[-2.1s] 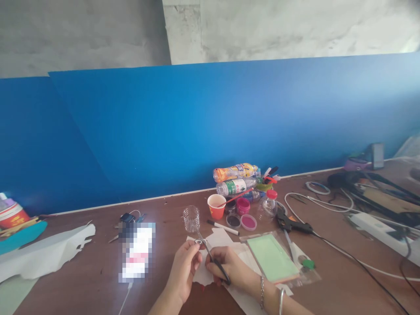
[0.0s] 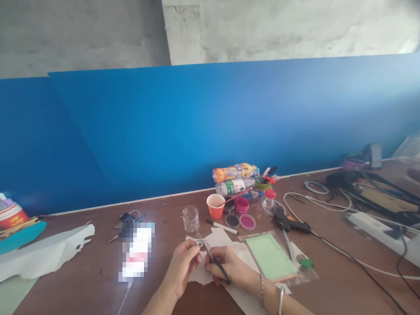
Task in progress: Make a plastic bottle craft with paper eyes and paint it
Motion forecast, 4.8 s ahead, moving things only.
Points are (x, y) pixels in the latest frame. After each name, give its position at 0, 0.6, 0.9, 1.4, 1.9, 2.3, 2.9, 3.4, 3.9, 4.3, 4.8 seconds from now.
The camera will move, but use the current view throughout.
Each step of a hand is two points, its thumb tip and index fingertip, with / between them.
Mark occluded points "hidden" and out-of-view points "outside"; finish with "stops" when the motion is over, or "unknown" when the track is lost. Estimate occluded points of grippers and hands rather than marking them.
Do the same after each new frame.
black-handled scissors: (212, 259) (212, 258) (212, 258) (212, 259) (212, 261) (213, 262) (212, 264) (218, 253) (225, 250) (230, 257) (230, 257)
small paper cutout with drawn eyes: (200, 244) (200, 243) (199, 244) (200, 243) (200, 244) (200, 246) (200, 246) (200, 246) (204, 246) (212, 247) (219, 253)
left hand: (201, 246)/(203, 251) (201, 247)/(203, 252) (201, 246)/(202, 252) (201, 247)/(202, 252) (200, 248)/(200, 253) (199, 250)/(199, 251) (198, 252)/(198, 253) (200, 247)/(198, 251) (206, 245)/(206, 250) (215, 250)/(212, 253) (218, 256)/(215, 256)
right hand: (210, 270)/(207, 268) (211, 271)/(207, 269) (212, 271)/(208, 270) (212, 270)/(209, 270) (212, 272)/(210, 274) (213, 274)/(211, 276) (213, 275)/(212, 277) (212, 257)/(218, 249) (234, 262)/(230, 250) (236, 256)/(232, 251) (221, 259)/(215, 250)

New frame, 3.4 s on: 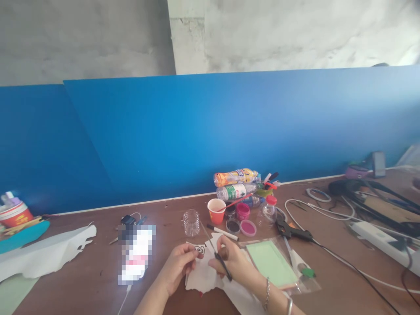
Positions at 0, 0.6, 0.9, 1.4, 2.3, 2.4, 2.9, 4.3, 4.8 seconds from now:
black-handled scissors: (218, 257) (225, 254) (230, 262) (230, 262) (230, 262) (230, 262) (230, 262) (228, 256) (226, 249)
small paper cutout with drawn eyes: (200, 250) (204, 250) (213, 252) (219, 258) (219, 255) (220, 254) (216, 255) (200, 250) (201, 249)
left hand: (200, 251)/(198, 256) (206, 250)/(206, 255) (215, 255)/(212, 258) (218, 262)/(215, 261) (219, 253)/(214, 258) (220, 254)/(214, 258) (218, 254)/(216, 258) (195, 250)/(199, 251) (198, 251)/(203, 244)
right hand: (212, 263)/(218, 254) (234, 269)/(231, 256) (237, 262)/(232, 257) (221, 264)/(215, 255) (223, 262)/(216, 254) (222, 262)/(216, 255) (261, 242)/(253, 240) (236, 265)/(229, 251) (236, 257)/(226, 243)

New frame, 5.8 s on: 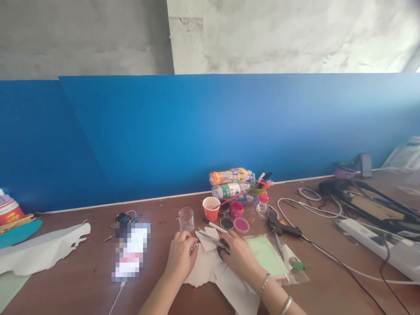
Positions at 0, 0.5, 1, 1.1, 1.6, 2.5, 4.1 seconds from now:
black-handled scissors: (219, 243) (219, 244) (219, 243) (219, 244) (218, 247) (219, 243) (219, 233)
left hand: (195, 246)/(199, 243) (194, 245)/(199, 245) (193, 240)/(194, 243) (191, 237)/(193, 241) (191, 238)/(191, 242) (193, 243)/(195, 245) (213, 235)/(212, 228)

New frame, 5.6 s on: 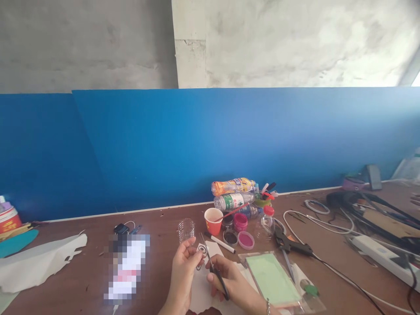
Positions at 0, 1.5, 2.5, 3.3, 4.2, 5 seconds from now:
left hand: (202, 250)/(196, 240) (208, 251)/(206, 266) (209, 253)/(208, 265) (209, 254)/(207, 265) (207, 254)/(202, 264) (206, 254)/(199, 264)

